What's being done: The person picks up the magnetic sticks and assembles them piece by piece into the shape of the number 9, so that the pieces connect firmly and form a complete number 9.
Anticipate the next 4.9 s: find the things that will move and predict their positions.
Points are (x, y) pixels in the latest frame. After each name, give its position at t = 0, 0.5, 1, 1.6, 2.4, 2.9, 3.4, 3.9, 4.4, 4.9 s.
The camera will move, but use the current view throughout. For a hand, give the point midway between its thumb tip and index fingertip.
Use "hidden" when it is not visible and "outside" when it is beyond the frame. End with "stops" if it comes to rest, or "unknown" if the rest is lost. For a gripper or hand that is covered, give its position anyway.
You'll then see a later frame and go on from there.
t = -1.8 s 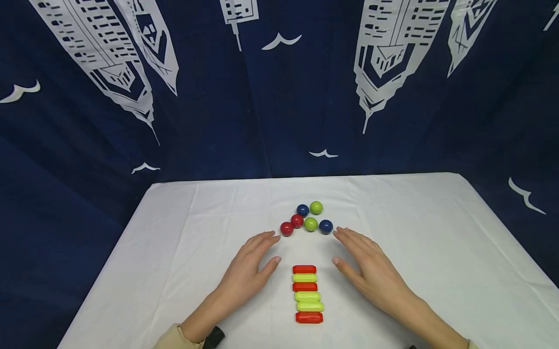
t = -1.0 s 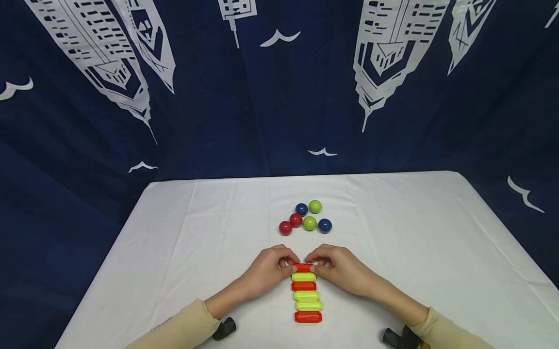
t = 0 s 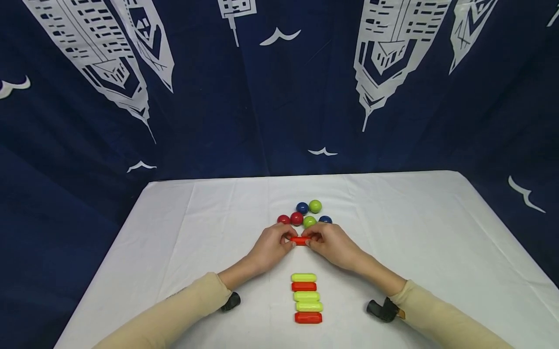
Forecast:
yellow-green magnetic stick: (304, 277) (304, 277) (304, 277) (304, 277) (304, 277) (304, 275) (300, 271) (287, 251) stops
red ball: (283, 221) (283, 221) (283, 221) (282, 224) (285, 235) stops
blue ball: (325, 221) (326, 225) (319, 237) (320, 235) stops
left hand: (302, 241) (304, 240) (304, 239) (292, 224) (299, 241) (315, 273) (309, 272) (295, 249) (289, 244) (287, 239)
right hand: (311, 242) (327, 223) (323, 237) (322, 236) stops

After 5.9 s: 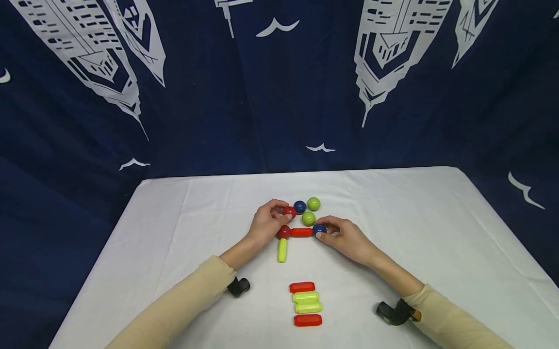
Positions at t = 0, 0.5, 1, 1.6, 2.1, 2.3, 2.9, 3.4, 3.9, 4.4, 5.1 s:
red magnetic stick: (302, 287) (302, 287) (302, 287) (302, 287) (302, 287) (302, 287) (302, 287) (300, 285) (299, 267) stops
red ball: (289, 213) (273, 225) (275, 258) (278, 267) stops
left hand: (296, 211) (281, 224) (283, 258) (286, 266) (286, 266) (286, 266) (288, 262) stops
right hand: (322, 231) (321, 230) (321, 231) (326, 231) (289, 250) (285, 254) (303, 268) (306, 281) (306, 266) (315, 266) (311, 293)

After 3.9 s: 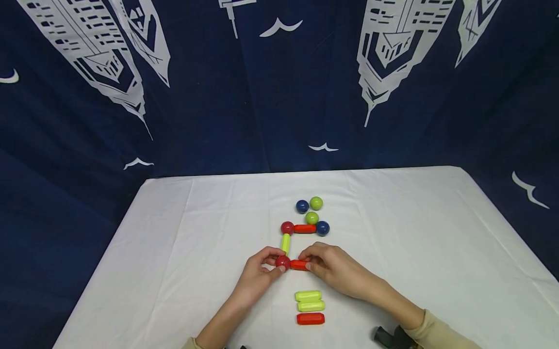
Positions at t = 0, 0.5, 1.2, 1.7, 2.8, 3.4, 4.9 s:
yellow-green magnetic stick: (308, 296) (308, 296) (312, 290) (327, 253) (325, 245) stops
green ball: (316, 203) (316, 203) (316, 203) (316, 203) (316, 203) (316, 203) (336, 242)
right hand: (308, 265) (318, 265) (314, 291) (333, 250) (341, 233) (329, 203) (341, 243)

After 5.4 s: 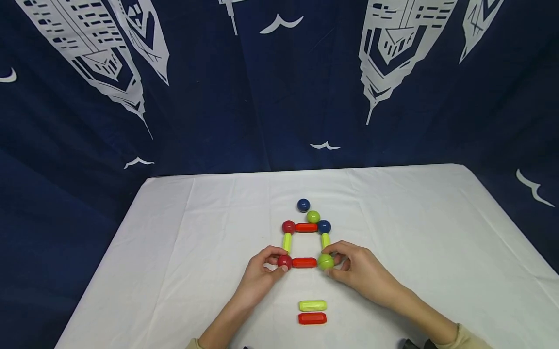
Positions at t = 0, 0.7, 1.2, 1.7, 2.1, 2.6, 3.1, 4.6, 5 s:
yellow-green magnetic stick: (313, 305) (313, 305) (313, 305) (313, 305) (313, 305) (313, 305) (312, 306) (330, 282) (330, 282)
right hand: (331, 265) (333, 244) (333, 240) (330, 241) (331, 238) (325, 282) (315, 307) (343, 263) (336, 228)

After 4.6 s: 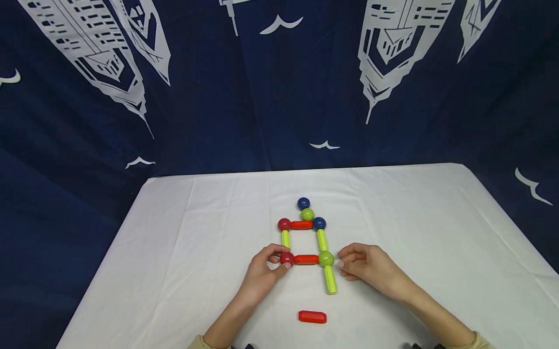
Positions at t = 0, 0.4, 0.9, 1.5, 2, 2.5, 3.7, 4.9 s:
red magnetic stick: (313, 317) (313, 317) (313, 317) (313, 317) (313, 317) (313, 317) (313, 317) (312, 305)
green ball: (307, 214) (307, 214) (307, 215) (314, 206) (331, 238) (345, 289) (336, 303) (336, 302)
right hand: (343, 261) (335, 227) (315, 212) (318, 204) (334, 238) (349, 290) (339, 302) (336, 302)

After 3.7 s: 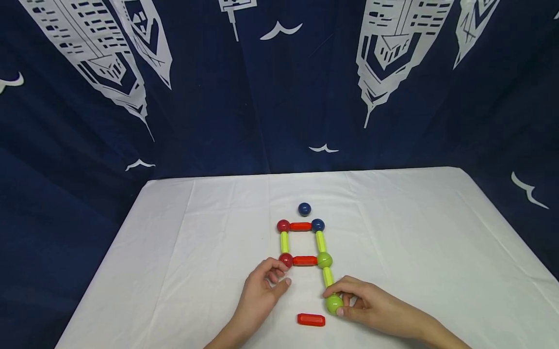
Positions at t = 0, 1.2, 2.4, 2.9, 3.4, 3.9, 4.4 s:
red magnetic stick: (311, 320) (311, 307) stops
left hand: (296, 276) (314, 310) (313, 308) (289, 259) (287, 217) (304, 205) (312, 205)

